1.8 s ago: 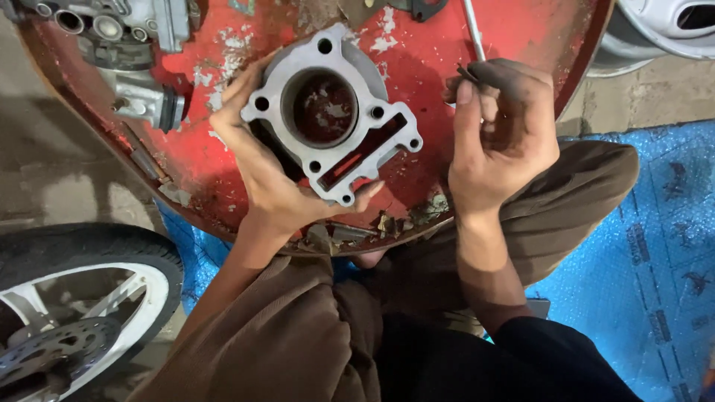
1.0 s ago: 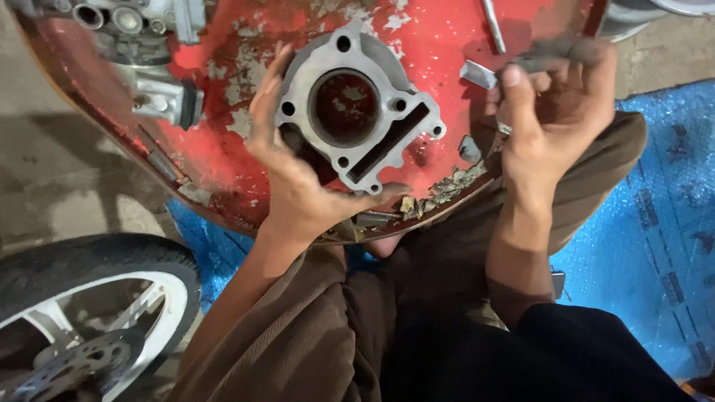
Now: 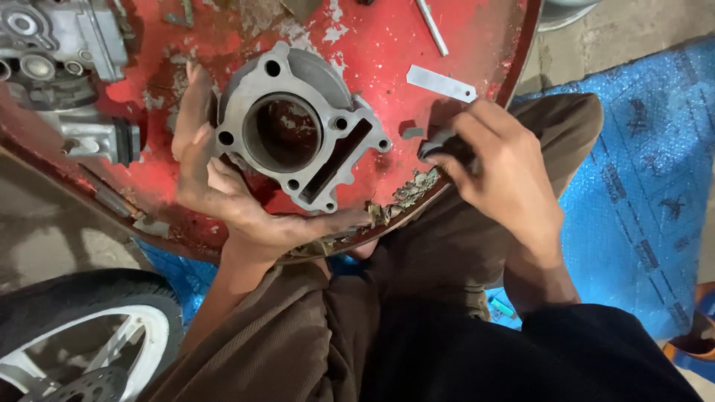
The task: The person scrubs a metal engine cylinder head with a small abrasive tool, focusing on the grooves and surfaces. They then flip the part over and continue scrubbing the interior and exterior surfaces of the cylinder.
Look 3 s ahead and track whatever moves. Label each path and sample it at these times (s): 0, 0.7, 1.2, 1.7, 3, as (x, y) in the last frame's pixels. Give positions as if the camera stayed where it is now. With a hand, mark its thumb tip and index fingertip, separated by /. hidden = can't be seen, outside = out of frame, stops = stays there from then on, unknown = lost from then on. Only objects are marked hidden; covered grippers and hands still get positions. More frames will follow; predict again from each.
metal engine cylinder block: (293, 132) (302, 127) (310, 125) (313, 126) (318, 118)
small gray sandpaper piece: (430, 147) (476, 97) (456, 120) (437, 129) hidden
left hand: (378, 205)/(215, 130) (376, 178)/(220, 105) (396, 167)/(230, 131) (386, 176)/(235, 138) (382, 154)/(216, 93)
right hand: (435, 161)/(456, 141) (487, 92)/(506, 86) (464, 134)/(467, 90) (453, 135)/(439, 128) (428, 130)/(431, 149)

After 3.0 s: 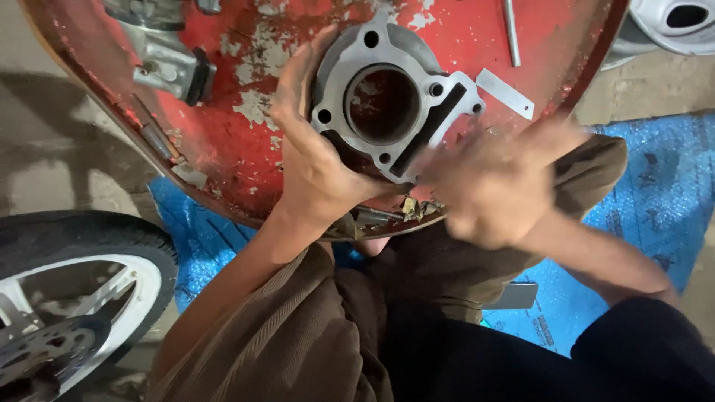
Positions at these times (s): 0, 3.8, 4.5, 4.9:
left hand: (435, 153)/(304, 57) (431, 161)/(324, 64) (440, 182)/(323, 61) (433, 174)/(326, 66)
right hand: (478, 139)/(487, 157) (437, 190)/(416, 180) (433, 132)/(433, 112) (412, 171)/(425, 133)

